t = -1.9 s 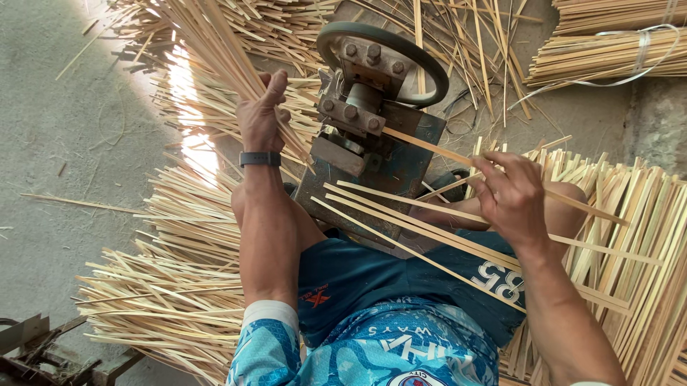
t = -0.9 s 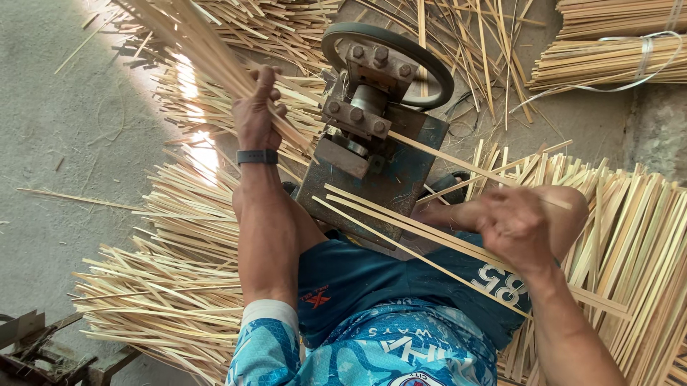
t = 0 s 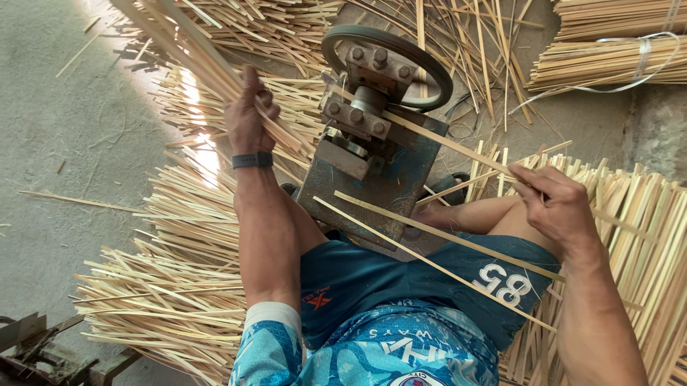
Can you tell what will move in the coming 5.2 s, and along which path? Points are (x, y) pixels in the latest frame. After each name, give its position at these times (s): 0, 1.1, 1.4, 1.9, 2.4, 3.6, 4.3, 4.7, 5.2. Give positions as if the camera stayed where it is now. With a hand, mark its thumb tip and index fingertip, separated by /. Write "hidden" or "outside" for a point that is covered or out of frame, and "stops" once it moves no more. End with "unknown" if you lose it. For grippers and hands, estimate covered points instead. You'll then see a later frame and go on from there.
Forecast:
bunch of thin bamboo strips: (204, 62) (215, 63) (215, 51) (197, 58) (176, 58) (231, 69) (224, 54) (246, 57) (115, 173)
single bamboo strip: (478, 248) (506, 189) (422, 146) (222, 74) hidden hidden hidden hidden hidden
single bamboo strip: (435, 264) (435, 264) (435, 264) (435, 264) (435, 264) (495, 249) (491, 166) hidden hidden
left hand: (242, 74)/(248, 79) (251, 68)/(251, 68) (261, 60)/(263, 62) (234, 68)/(243, 80) (209, 56)/(224, 71) (274, 67)/(275, 68) (269, 65)/(266, 59) (280, 54)/(283, 56) (147, 169)/(143, 172)
right hand: (516, 187)/(517, 172) (504, 199)/(507, 186) (556, 165)/(562, 162) (450, 184)/(448, 181) (561, 149)/(572, 112) (508, 263)/(497, 258) (496, 180)/(504, 162) (502, 209)/(504, 201) (479, 235)/(480, 230)

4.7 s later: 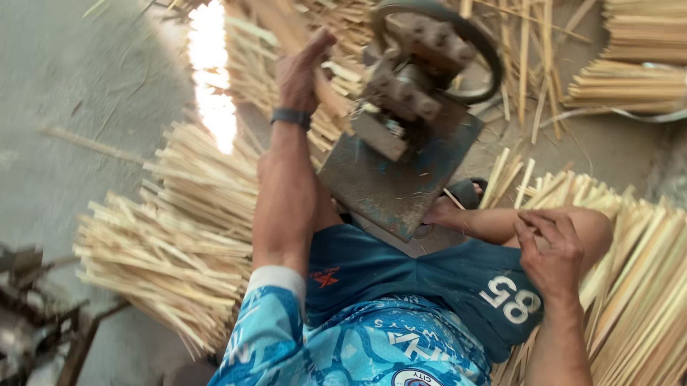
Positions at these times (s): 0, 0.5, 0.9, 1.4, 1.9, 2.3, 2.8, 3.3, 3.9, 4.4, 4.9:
bunch of thin bamboo strips: (288, 32) (143, 130) (210, 183) (213, 176) stops
large bundle of bamboo strips: (644, 289) (644, 289) (644, 289) (644, 289) (644, 289) (644, 289) outside outside outside outside outside
left hand: (323, 33)/(324, 36) (170, 132)/(166, 134) (257, 204)/(229, 218) (263, 210)/(236, 212) (384, 206)/(383, 194) (581, 358)/(543, 320) (599, 370)/(544, 314) (608, 373)/(542, 321) (613, 372)/(542, 313) (605, 385)/(572, 321) outside/(598, 349)
right hand: (520, 222)/(524, 214) (491, 246)/(493, 241) (491, 260)/(494, 254) (552, 272)/(551, 266) (641, 376)/(649, 375) (602, 347)/(653, 373) (594, 364)/(599, 385) (601, 370)/(592, 384) (608, 383)/(592, 372) outside/(611, 382) outside

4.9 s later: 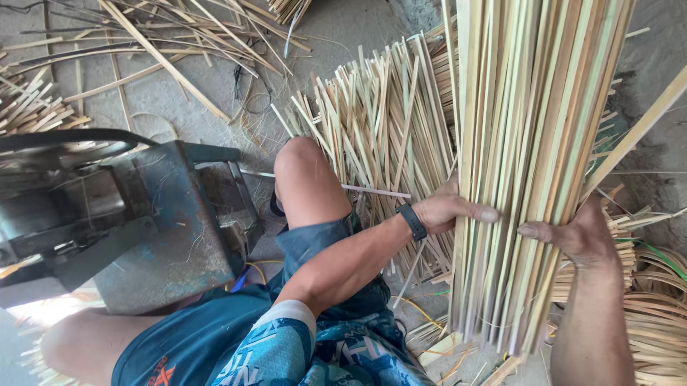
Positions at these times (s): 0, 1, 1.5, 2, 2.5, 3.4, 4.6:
large bundle of bamboo strips: (521, 172) (173, 354) (208, 293) (218, 281) stops
split greenish bamboo strip: hidden (153, 227) (149, 200) (197, 183) (243, 148) (498, 185) hidden
left hand: (486, 216)/(475, 167) (278, 350)/(277, 294) (242, 300)/(258, 260) (225, 353)/(224, 342) (216, 254)/(211, 221) (239, 246)/(195, 193) outside
right hand: (521, 232)/(535, 167) (256, 364)/(205, 295) (207, 304)/(175, 240) (235, 207)/(241, 195) (272, 195)/(277, 196) (543, 36)/(536, 50) (438, 59)/(440, 62)

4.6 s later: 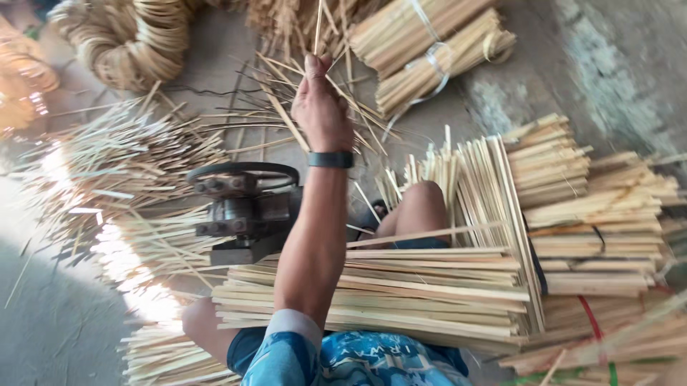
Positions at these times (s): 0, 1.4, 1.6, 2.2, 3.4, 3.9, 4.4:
small bunch of thin bamboo strips: hidden hidden hidden (151, 184) (142, 207) (157, 191) (166, 178)
single bamboo strip: (419, 235) (301, 176) (150, 179) hidden hidden hidden hidden
single bamboo strip: hidden (443, 215) (415, 189) (345, 181) hidden hidden hidden
single bamboo strip: hidden hidden hidden hidden (407, 216) (403, 181) (307, 181)
left hand: (309, 58)/(331, 56) (186, 175)/(195, 169) (178, 178)/(182, 170) (187, 181)/(197, 179) (151, 210)/(172, 204) (184, 189)/(191, 190) (178, 174)/(193, 175)
right hand: (590, 160)/(587, 163) (378, 221)/(378, 216) (410, 194)/(409, 192) (381, 191)/(383, 172) (410, 223)/(411, 218) (402, 184)/(403, 175) (403, 214)/(403, 211)

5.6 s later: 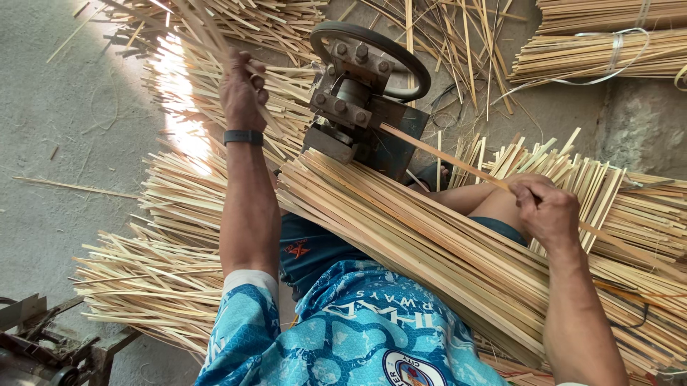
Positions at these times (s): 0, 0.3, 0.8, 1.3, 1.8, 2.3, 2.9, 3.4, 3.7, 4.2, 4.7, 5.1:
small bunch of thin bamboo strips: (220, 48) (221, 58) (244, 50) (220, 56) (239, 46) (214, 47) (202, 55) (239, 42) (228, 40) (206, 43) (211, 46) (234, 37)
single bamboo strip: (510, 190) (460, 159) (236, 53) hidden hidden hidden hidden hidden hidden hidden hidden hidden
single bamboo strip: hidden hidden hidden (501, 181) (393, 131) (143, 22) hidden hidden hidden hidden hidden hidden
single bamboo strip: hidden hidden hidden hidden (516, 226) (522, 227) (506, 181) (388, 129) (166, 29) hidden hidden hidden
single bamboo strip: hidden hidden hidden hidden hidden hidden hidden hidden hidden (517, 221) (493, 174) (383, 124)
left hand: (230, 51)/(249, 59) (239, 60)/(248, 66) (264, 55)/(277, 68) (241, 66)/(250, 73) (266, 61)/(277, 70) (232, 60)/(248, 64) (232, 69)/(243, 75) (268, 60)/(278, 71) (256, 59)/(267, 71) (234, 60)/(246, 67) (247, 65)/(249, 71) (266, 58)/(274, 67)
right hand: (513, 184)/(511, 187) (452, 177)/(455, 165) (458, 209)/(460, 209) (501, 182)/(506, 177) (477, 220)/(479, 216) (514, 215)/(523, 204) (485, 175)/(484, 171) (465, 210)/(471, 208) (472, 215)/(474, 200) (494, 226)/(509, 212) (443, 158)/(449, 146) (462, 201)/(462, 196)

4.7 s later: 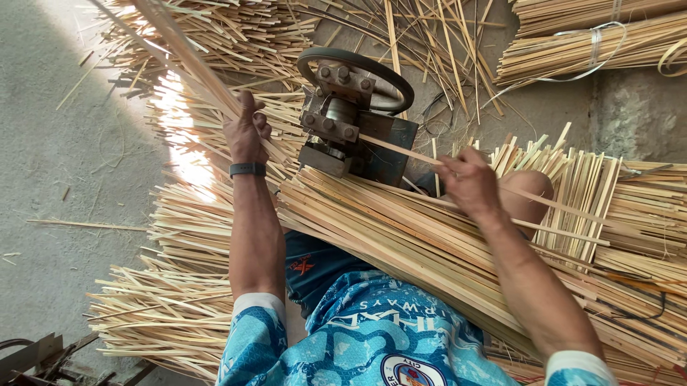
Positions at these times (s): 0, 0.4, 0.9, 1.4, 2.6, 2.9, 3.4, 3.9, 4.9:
small bunch of thin bamboo strips: (209, 80) (230, 71) (185, 80) (224, 75) (204, 84) (218, 79) (220, 73) (177, 87) (227, 76)
single bamboo strip: (483, 179) (374, 139) (122, 65) hidden hidden hidden hidden hidden hidden
single bamboo strip: hidden (510, 222) (503, 187) (257, 103) hidden hidden hidden hidden hidden
single bamboo strip: hidden hidden hidden hidden (529, 198) (492, 182) (205, 80) hidden hidden
single bamboo strip: hidden hidden hidden hidden hidden hidden hidden (508, 214) (437, 162)
left hand: (243, 94)/(245, 100) (260, 87)/(268, 94) (212, 90)/(228, 91) (254, 89)/(258, 96) (236, 96)/(244, 105) (260, 97)/(258, 98) (253, 89)/(261, 95) (205, 91)/(214, 100) (265, 93)/(266, 94)
right hand: (434, 168)/(439, 156) (458, 208)/(456, 203) (475, 178)/(476, 175) (452, 214)/(454, 211) (547, 202)/(549, 203) (475, 180)/(480, 180) (479, 216)/(474, 216) (518, 218)/(519, 214) (443, 194)/(443, 187)

